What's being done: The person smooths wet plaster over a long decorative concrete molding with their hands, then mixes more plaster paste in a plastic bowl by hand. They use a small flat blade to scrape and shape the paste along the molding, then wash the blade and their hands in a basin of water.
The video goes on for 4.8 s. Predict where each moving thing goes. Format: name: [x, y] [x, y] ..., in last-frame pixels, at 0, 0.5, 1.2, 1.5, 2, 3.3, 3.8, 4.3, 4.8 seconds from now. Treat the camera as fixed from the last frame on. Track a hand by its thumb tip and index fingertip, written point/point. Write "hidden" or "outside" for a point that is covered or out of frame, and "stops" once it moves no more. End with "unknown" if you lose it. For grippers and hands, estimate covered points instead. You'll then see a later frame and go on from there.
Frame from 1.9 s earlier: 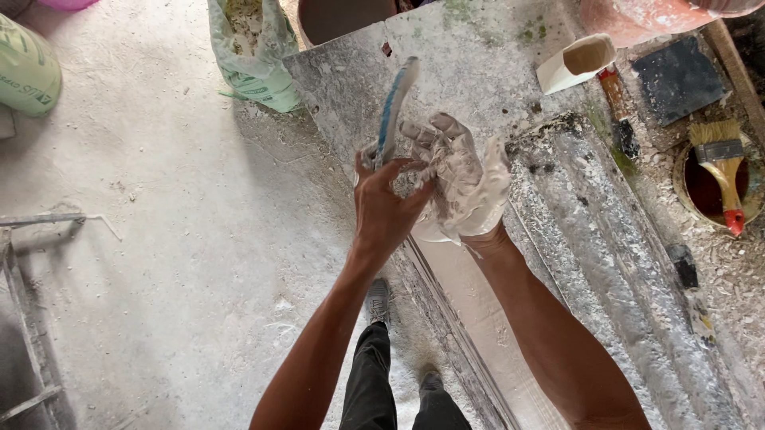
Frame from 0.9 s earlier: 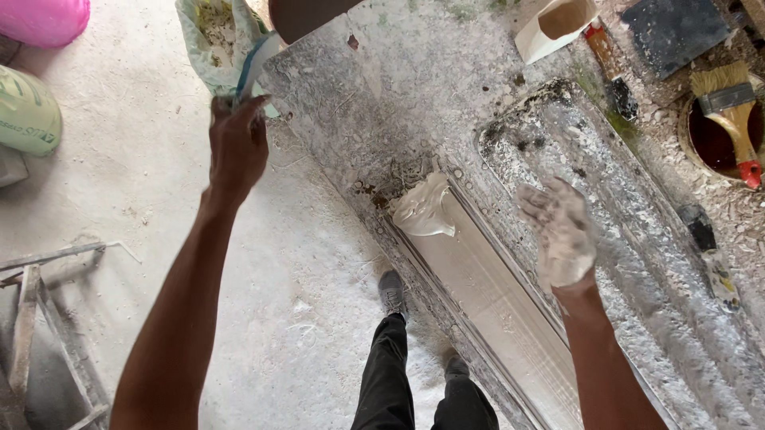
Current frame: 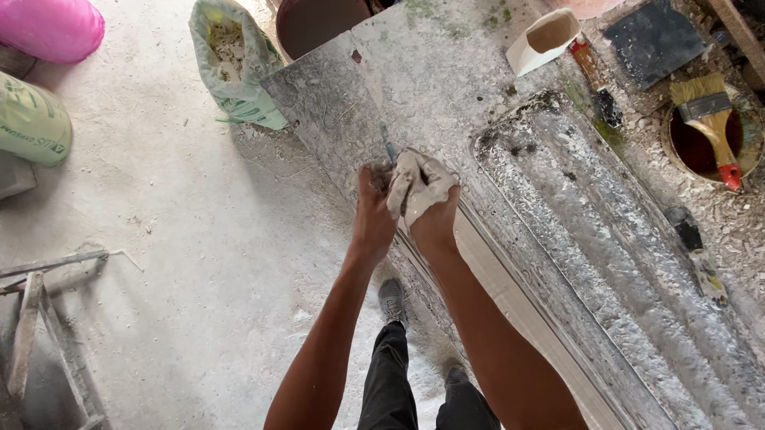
curved blue scraper blade: [390, 153] [393, 181] [370, 179] [406, 179] [424, 186] [307, 210] [396, 215] [410, 175] [412, 190]
left hand: [397, 175]/[396, 171] [388, 180]/[384, 175] [341, 175]/[354, 170] [374, 181]/[399, 164] [399, 187]/[417, 176] [280, 217]/[290, 200] [385, 208]/[394, 207] [380, 213]/[381, 199] [383, 229]/[378, 214]
right hand: [412, 168]/[409, 159] [408, 160]/[400, 160] [452, 179]/[426, 186] [457, 166]/[439, 166] [445, 169]/[422, 166] [397, 232]/[379, 239] [449, 176]/[437, 160] [460, 157]/[450, 143] [446, 161]/[443, 163]

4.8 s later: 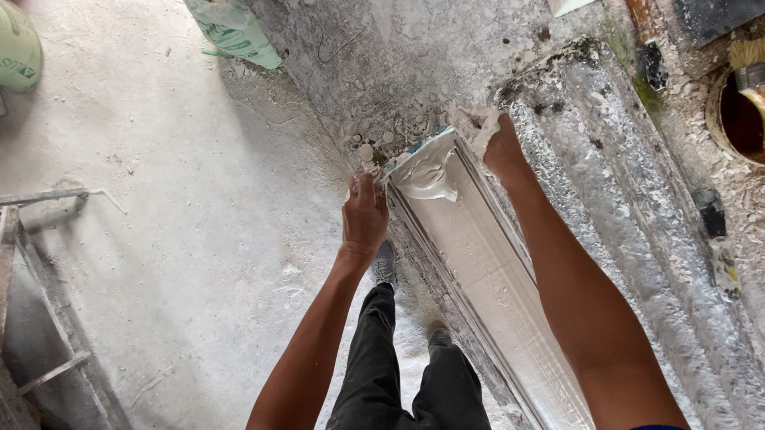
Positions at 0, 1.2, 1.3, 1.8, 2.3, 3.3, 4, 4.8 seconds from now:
curved blue scraper blade: [416, 146] [415, 131] [422, 143] [423, 145] [445, 184] [503, 281] [565, 384] outside
left hand: [380, 188]/[375, 171] [376, 165]/[376, 155] [385, 175]/[385, 163] [388, 179]/[385, 165] [408, 223]/[406, 205] [471, 316]/[469, 303] [532, 418]/[527, 400] outside
right hand: [457, 116]/[453, 117] [458, 105]/[455, 98] [463, 116]/[462, 110] [466, 122]/[463, 123] [486, 161]/[484, 157] [543, 263]/[537, 255] [605, 370]/[597, 355] outside

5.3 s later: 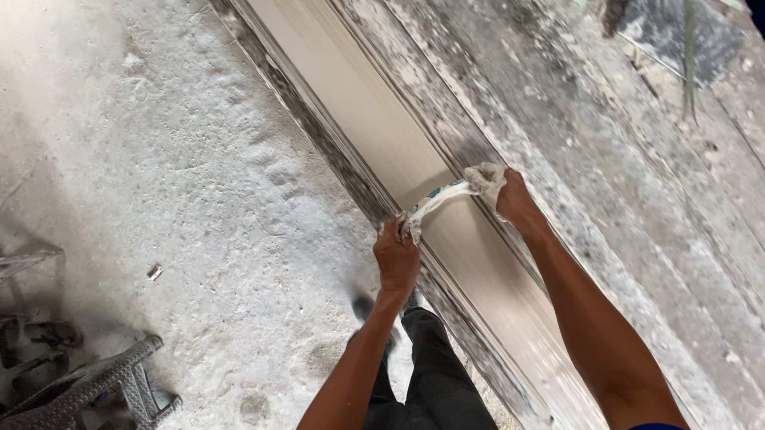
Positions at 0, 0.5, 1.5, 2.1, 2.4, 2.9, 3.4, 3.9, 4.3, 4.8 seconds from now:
curved blue scraper blade: [435, 195] [520, 292] outside outside outside outside [500, 419] [525, 327] [518, 317] [495, 283]
left hand: [408, 226]/[403, 218] [495, 328]/[488, 317] outside outside outside outside outside [496, 368]/[491, 352] [490, 353]/[482, 338] [470, 320]/[460, 307]
right hand: [467, 173]/[464, 174] [556, 280]/[549, 266] outside [676, 414]/[673, 427] outside outside/[595, 420] outside [582, 297]/[562, 288] [555, 295]/[553, 283] [529, 261]/[534, 267]

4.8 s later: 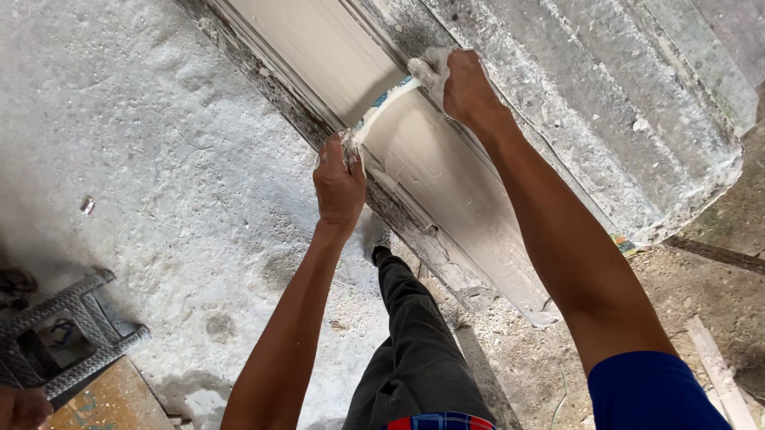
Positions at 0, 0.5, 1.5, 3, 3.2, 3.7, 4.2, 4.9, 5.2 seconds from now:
curved blue scraper blade: [379, 103] [489, 221] [500, 326] outside outside outside outside outside outside
left hand: [355, 150]/[343, 138] [459, 263]/[449, 247] [476, 371]/[473, 353] outside outside outside outside outside outside
right hand: [413, 67]/[428, 83] [546, 174]/[531, 176] [663, 309]/[645, 301] outside outside outside outside outside outside

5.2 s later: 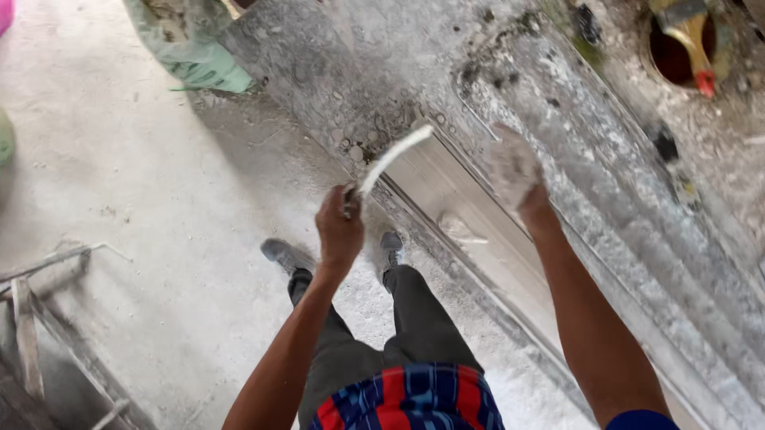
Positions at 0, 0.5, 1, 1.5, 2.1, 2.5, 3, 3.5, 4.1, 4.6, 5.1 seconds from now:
curved blue scraper blade: [385, 159] [394, 142] [405, 151] [472, 220] [539, 282] [586, 333] [640, 397] outside outside outside outside
left hand: [355, 196]/[353, 187] [373, 181]/[364, 164] [383, 187]/[378, 175] [451, 256]/[445, 242] [520, 314]/[517, 306] [566, 363]/[564, 355] [626, 429]/[624, 418] outside outside outside outside
right hand: [500, 161]/[500, 132] [420, 108]/[416, 112] [437, 123]/[443, 119] [498, 189]/[497, 191] [568, 248]/[562, 239] [614, 303]/[603, 293] [661, 367]/[652, 361] outside/[711, 419] outside outside [457, 426]/outside

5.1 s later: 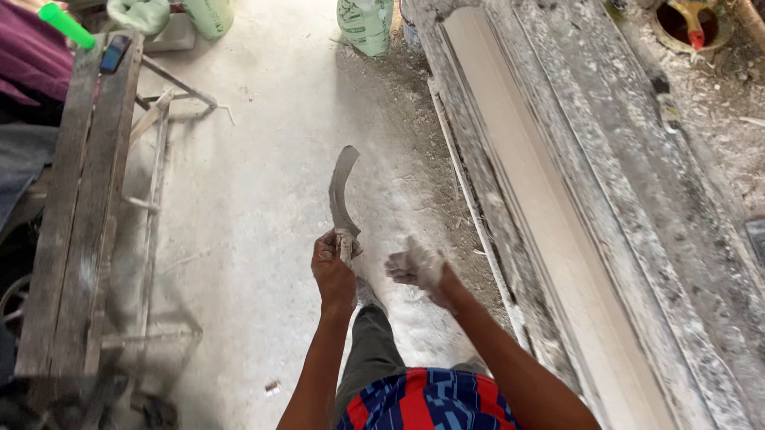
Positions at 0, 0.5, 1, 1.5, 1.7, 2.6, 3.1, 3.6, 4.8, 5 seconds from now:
curved blue scraper blade: [338, 197] [287, 58] outside outside outside outside outside [396, 29] [394, 43] hidden
left hand: [337, 241]/[345, 232] [307, 87]/[320, 76] outside outside outside outside outside [394, 30]/[393, 31] [396, 39]/[393, 43] [398, 39]/[395, 43]
right hand: [412, 245]/[394, 257] [371, 88]/[358, 93] outside outside outside outside outside [404, 24]/[398, 39] [395, 28]/[387, 36] [398, 32]/[388, 39]

